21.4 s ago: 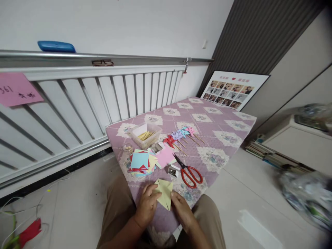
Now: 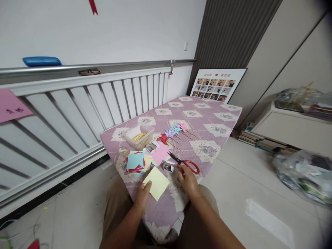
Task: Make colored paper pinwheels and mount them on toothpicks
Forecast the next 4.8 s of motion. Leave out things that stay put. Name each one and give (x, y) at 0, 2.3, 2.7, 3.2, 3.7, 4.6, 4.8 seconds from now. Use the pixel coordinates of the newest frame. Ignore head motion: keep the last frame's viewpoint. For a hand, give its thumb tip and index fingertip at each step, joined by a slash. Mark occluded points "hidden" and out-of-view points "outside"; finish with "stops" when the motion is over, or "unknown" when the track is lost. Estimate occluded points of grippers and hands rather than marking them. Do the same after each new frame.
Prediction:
pale yellow paper square: (156, 183) (155, 182) (157, 183) (157, 184) (157, 184) (161, 194) (161, 197)
left hand: (153, 180)/(154, 181) (157, 183)/(156, 179) (158, 184)/(158, 179) (159, 185)/(158, 181) (160, 186)/(159, 180) (157, 196)/(159, 196) (156, 198)/(159, 196)
right hand: (179, 172)/(177, 168) (161, 188)/(160, 193) (161, 187)/(161, 194) (162, 187)/(162, 193) (162, 186)/(162, 193) (167, 194)/(164, 196) (162, 198)/(159, 194)

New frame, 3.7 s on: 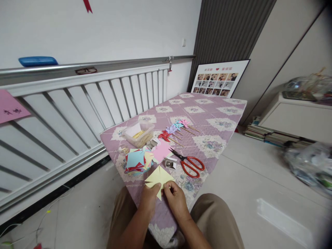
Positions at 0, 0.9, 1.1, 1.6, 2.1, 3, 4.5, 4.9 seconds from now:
pale yellow paper square: (159, 181) (163, 191) (163, 195) (164, 196) (166, 189) (160, 187) (160, 191) (161, 193)
left hand: (162, 183)/(161, 178) (159, 194)/(161, 194) (157, 196)/(160, 194) (158, 200)/(159, 202) unknown
right hand: (164, 184)/(165, 192) (169, 191)/(166, 193) (164, 196)/(161, 192) (162, 198)/(160, 192) (167, 190)/(165, 186) (168, 189)/(166, 187) (166, 202)/(167, 211) (167, 200)/(170, 210)

